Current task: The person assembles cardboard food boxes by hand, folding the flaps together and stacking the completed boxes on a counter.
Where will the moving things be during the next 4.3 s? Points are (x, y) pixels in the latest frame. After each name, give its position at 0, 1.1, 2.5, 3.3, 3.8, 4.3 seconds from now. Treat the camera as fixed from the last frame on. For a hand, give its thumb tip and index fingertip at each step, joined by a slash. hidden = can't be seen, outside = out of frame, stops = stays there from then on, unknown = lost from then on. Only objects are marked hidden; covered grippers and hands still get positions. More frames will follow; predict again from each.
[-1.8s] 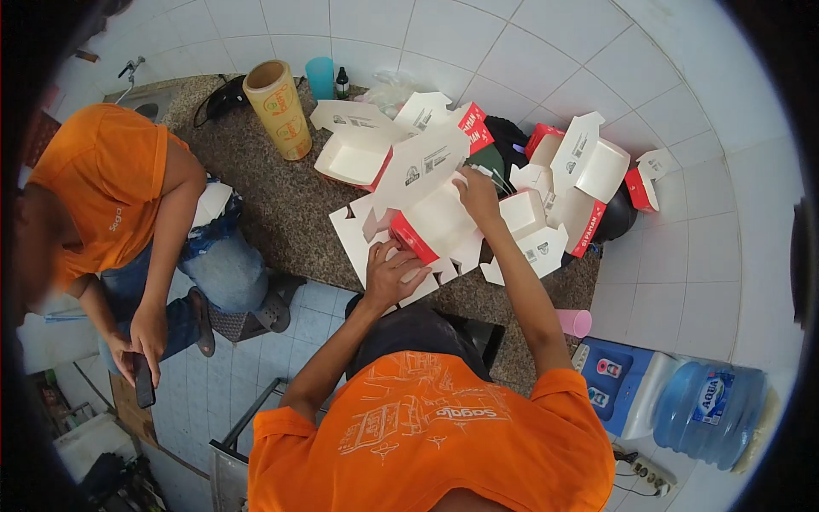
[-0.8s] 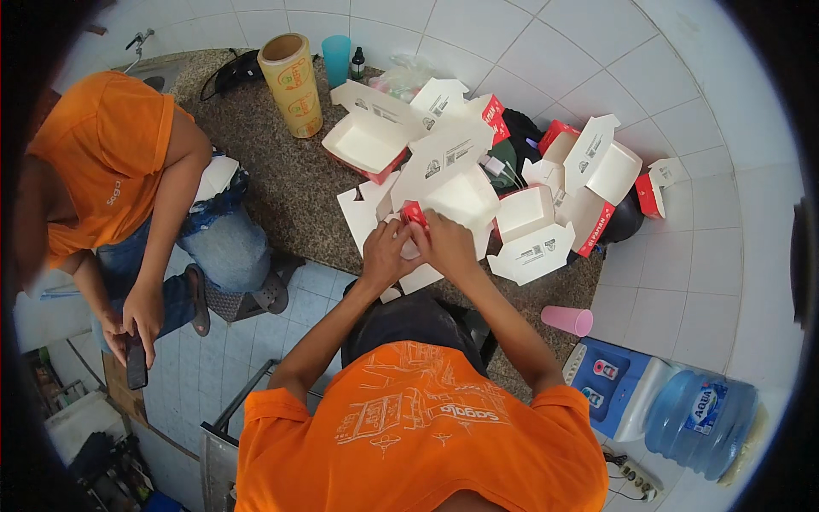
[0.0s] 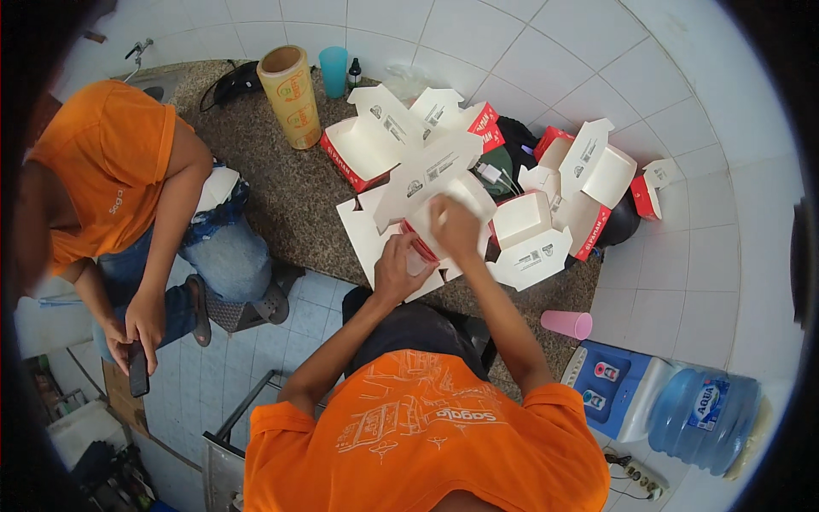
red and white cardboard food box: (526, 234) (526, 234) (574, 185) (444, 205) (440, 203) (450, 198)
stack of nested cardboard food boxes: (429, 228) (443, 220) (443, 223) (424, 230) (420, 231) (435, 223)
left hand: (434, 264)/(417, 233) (437, 264)/(446, 253) (428, 264)/(437, 254) (432, 263)/(428, 253) (435, 262)/(429, 260) (427, 264)/(415, 232)
right hand: (435, 202)/(439, 198) (602, 286)/(598, 272) (602, 190)/(606, 175) (470, 192)/(480, 180) (462, 206)/(469, 189) (420, 234)/(432, 231)

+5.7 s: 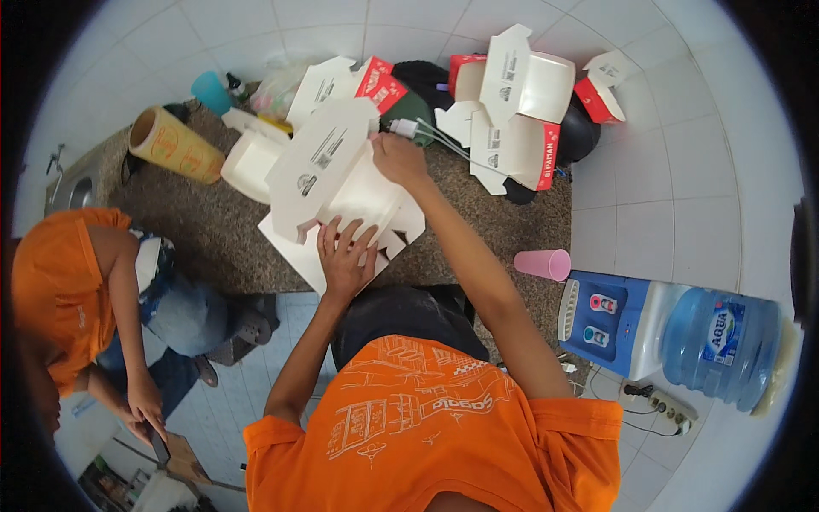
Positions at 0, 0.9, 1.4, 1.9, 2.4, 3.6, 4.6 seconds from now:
red and white cardboard food box: (535, 83) (523, 38) (340, 197) (354, 187) (362, 180) (357, 190) (344, 190)
red and white cardboard food box: (470, 77) (470, 77) (470, 77) (470, 77) (470, 77) (470, 77) (408, 123)
stack of nested cardboard food boxes: (354, 205) (359, 201) (355, 228) (346, 223) (348, 211) (360, 205) (350, 203)
left hand: (372, 246)/(374, 229) (363, 257)/(363, 246) (357, 256)/(352, 248) (367, 252)/(358, 248) (362, 251)/(337, 228) (380, 248)/(369, 225) (368, 255)/(366, 246)
right hand: (378, 137)/(381, 144) (562, 13)/(564, 7) (383, 165)/(380, 146) (387, 163)/(397, 143) (358, 246)/(366, 233) (378, 133)/(388, 147) (434, 120)/(438, 100)

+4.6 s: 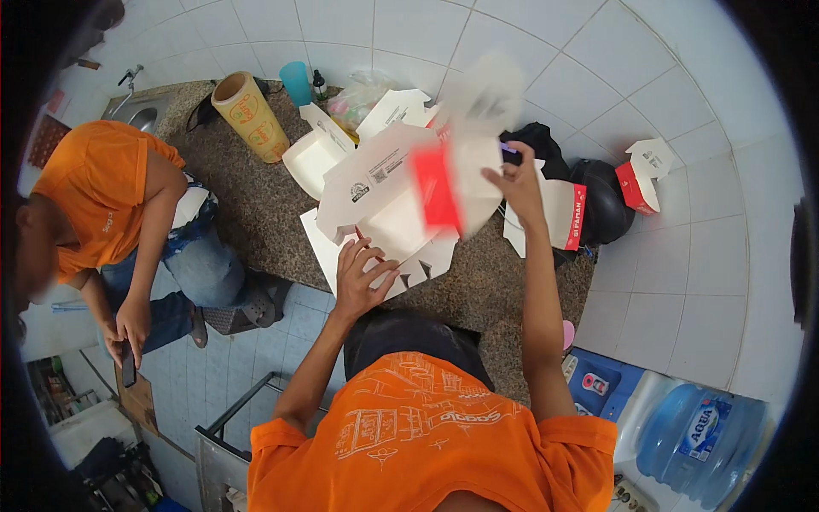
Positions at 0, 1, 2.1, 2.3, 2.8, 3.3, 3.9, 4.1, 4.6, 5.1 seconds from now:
red and white cardboard food box: (461, 166) (398, 204) (406, 200) (397, 207) (403, 203) (400, 208) hidden hidden hidden hidden
red and white cardboard food box: (558, 214) (558, 214) (558, 214) (558, 214) (558, 214) (569, 199) (398, 203) (413, 204) (422, 209) (422, 207)
left hand: (392, 273)/(392, 264) (396, 269)/(392, 266) (397, 267)/(374, 235) (405, 272)/(393, 247) (403, 272)/(404, 263) (401, 277)/(400, 267) (398, 271)/(394, 262) (403, 273)/(395, 267) (403, 270)/(394, 259) (393, 264)/(370, 227)
right hand: (484, 169)/(492, 152) (414, 216)/(422, 199) (377, 230)/(387, 230) (434, 166)/(440, 169) (455, 163)/(460, 169) (606, 184)/(608, 181) (441, 190)/(447, 179) (451, 184)/(463, 176) (400, 269)/(406, 252) (378, 236)/(389, 228)

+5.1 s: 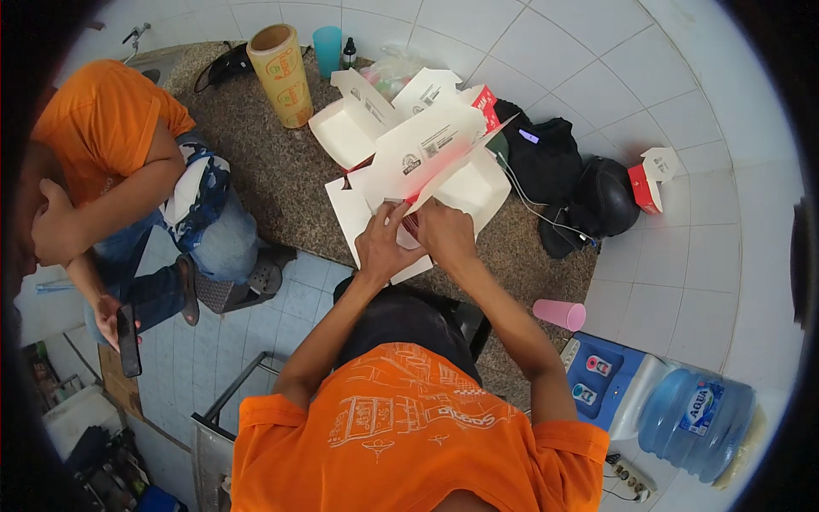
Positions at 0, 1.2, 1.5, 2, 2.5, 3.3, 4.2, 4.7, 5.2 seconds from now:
red and white cardboard food box: (463, 187) (460, 184) (453, 183) (446, 188) hidden hidden hidden hidden hidden
red and white cardboard food box: (650, 180) (650, 180) (650, 180) (569, 157) (445, 191) (462, 184) (466, 183) (458, 181) (457, 191)
stack of nested cardboard food boxes: (435, 196) (441, 194) (437, 192) (429, 196) (424, 219) (441, 200) (437, 191) (443, 191) (447, 200)
left hand: (427, 241)/(409, 202) (438, 253)/(442, 241) (426, 250)/(431, 239) (424, 249)/(427, 242) (430, 253)/(429, 240) (442, 253)/(434, 246) (434, 246)/(411, 206) (434, 244)/(412, 208) (457, 255)/(464, 242)
right hand: (417, 212)/(427, 204) (471, 152)/(468, 156) (595, 150)/(605, 149) (576, 182)/(575, 179) (481, 169)/(489, 159) (453, 245)/(454, 233) (422, 219)/(433, 217) (414, 215)/(423, 211) (483, 145)/(482, 152)

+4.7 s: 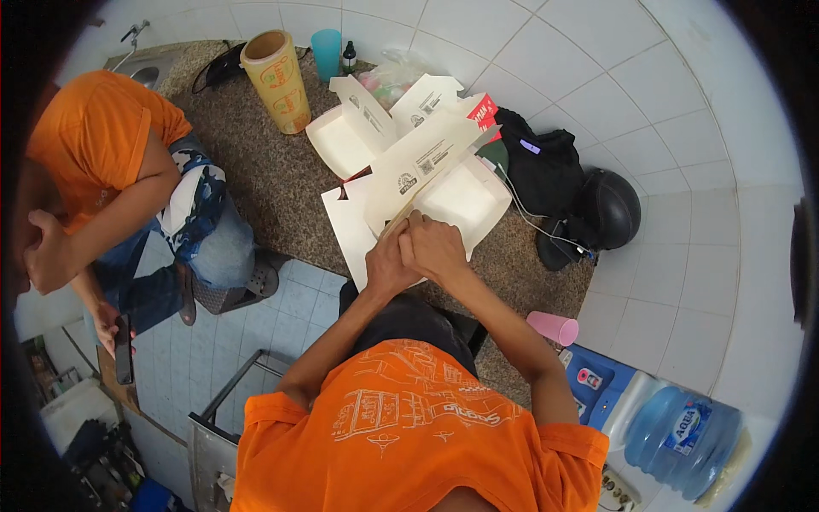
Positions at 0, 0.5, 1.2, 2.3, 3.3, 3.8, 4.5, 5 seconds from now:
red and white cardboard food box: (454, 196) (453, 204) (453, 204) (465, 215) (470, 222) (472, 219) stops
red and white cardboard food box: (480, 115) (480, 115) (469, 116) (548, 242) (531, 239) (541, 250) stops
stack of nested cardboard food boxes: (439, 205) (443, 213) (441, 209) (448, 217) (452, 221) stops
left hand: (429, 257)/(408, 222) (451, 270)/(458, 258) (439, 271)/(451, 261) (453, 263)/(475, 243) (421, 271)/(424, 266) (428, 272)/(426, 265) (434, 269)/(430, 265) (435, 269)/(453, 257)
right hand: (409, 230)/(418, 225) (481, 157)/(481, 163) (486, 84)/(491, 85) (546, 223)/(543, 213) (532, 220)/(541, 216) (500, 218)/(503, 211) (508, 221)/(508, 209) (503, 213)/(508, 208)

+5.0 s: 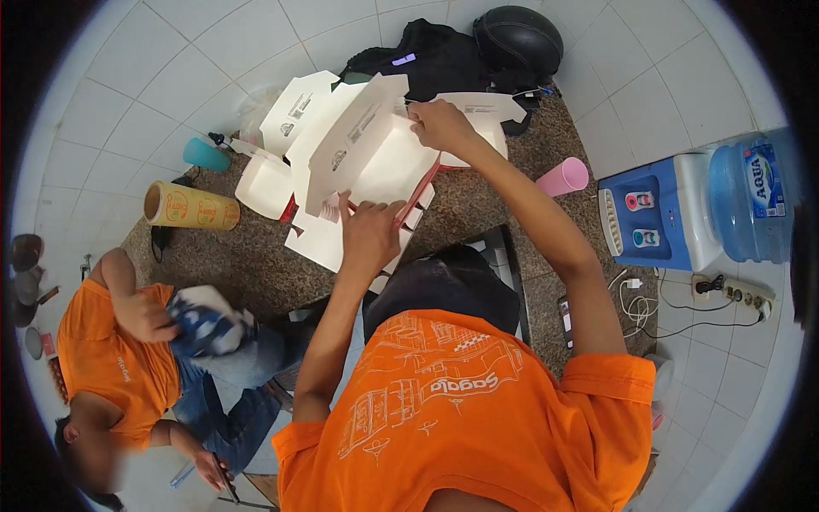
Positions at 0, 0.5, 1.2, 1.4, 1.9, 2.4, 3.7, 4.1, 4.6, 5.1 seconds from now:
red and white cardboard food box: (480, 127) (480, 127) (486, 129) (498, 103) (386, 158) (386, 157) (382, 162) (394, 164) (394, 160) hidden
red and white cardboard food box: (265, 183) (265, 183) (265, 183) (265, 183) (265, 183) (265, 183) (265, 183) (265, 183) (282, 172) (275, 77)
stack of nested cardboard food boxes: (379, 169) (378, 170) (377, 176) (384, 177) (375, 187) (377, 173) (381, 175) (394, 176) (394, 172) (351, 183)
left hand: (398, 223)/(402, 201) (415, 203)/(422, 188) (386, 233)/(385, 221) (387, 235)/(384, 224) (397, 230)/(386, 226) (404, 226)/(395, 224) (407, 217)/(357, 198) (413, 228)/(370, 211) (274, 203)/(273, 208) (277, 148)/(202, 171)
right hand: (417, 130)/(418, 122) (417, 131)/(415, 124) (504, 130)/(510, 126) (494, 98)/(490, 91) (412, 126)/(414, 109) (399, 216)/(387, 185) (369, 159)/(384, 155) (405, 100)/(420, 113) (417, 81)/(414, 97) (353, 180)/(375, 86)

